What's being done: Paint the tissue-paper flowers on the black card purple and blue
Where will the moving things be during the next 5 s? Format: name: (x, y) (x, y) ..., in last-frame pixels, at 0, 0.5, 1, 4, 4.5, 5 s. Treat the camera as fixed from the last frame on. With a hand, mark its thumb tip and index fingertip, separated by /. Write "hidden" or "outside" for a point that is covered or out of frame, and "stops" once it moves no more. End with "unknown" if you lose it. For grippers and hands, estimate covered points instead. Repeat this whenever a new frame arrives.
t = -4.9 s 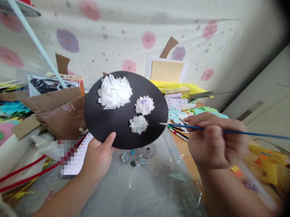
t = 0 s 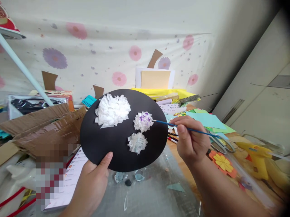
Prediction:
thin blue paintbrush: (186, 128) (180, 134) (179, 141) (174, 141) (177, 145) (199, 134)
right hand: (180, 127)/(176, 127) (174, 132)/(170, 131) (171, 138)/(166, 137) (166, 137)/(164, 138) (168, 140)/(164, 141) (187, 133)/(182, 136)

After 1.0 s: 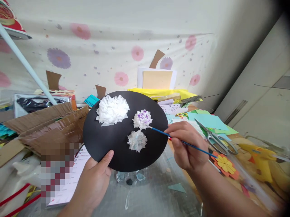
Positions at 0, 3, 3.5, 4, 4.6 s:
round black card with tissue-paper flowers: (126, 131) hidden hidden (120, 128) (108, 124)
thin blue paintbrush: (181, 141) (176, 141) (179, 145) (201, 134) (148, 140)
right hand: (173, 138)/(168, 137) (168, 137)/(166, 138) (170, 140)/(166, 141) (190, 133)/(184, 136) (144, 137)/(148, 140)

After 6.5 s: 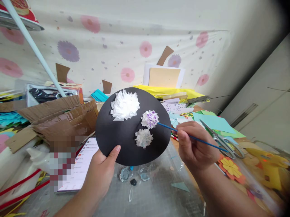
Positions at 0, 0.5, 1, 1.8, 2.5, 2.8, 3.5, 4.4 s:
thin blue paintbrush: (189, 136) (186, 136) (194, 132) (190, 130) (187, 133) (188, 130) (188, 133) (197, 135)
right hand: (175, 132)/(176, 134) (173, 132)/(173, 134) (178, 127)/(179, 129) (179, 127)/(179, 131) (176, 131)/(176, 135) (178, 127)/(178, 131) (177, 128)/(178, 134) (181, 130)/(180, 132)

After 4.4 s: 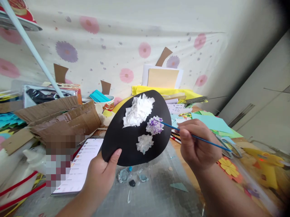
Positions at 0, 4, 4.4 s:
round black card with tissue-paper flowers: (137, 128) (129, 128) (128, 129)
thin blue paintbrush: (194, 136) (202, 117) (196, 118)
left hand: (120, 148)/(119, 143) (115, 141)/(109, 130) (118, 140)/(108, 126)
right hand: (179, 131)/(178, 133) (199, 115)/(193, 117) (195, 115)/(191, 117)

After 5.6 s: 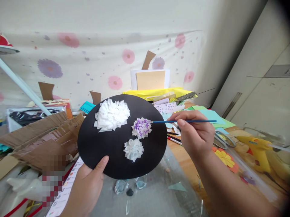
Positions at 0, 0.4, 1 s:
right hand: (177, 120)/(174, 122) (175, 120)/(172, 122) (171, 122)/(168, 125)

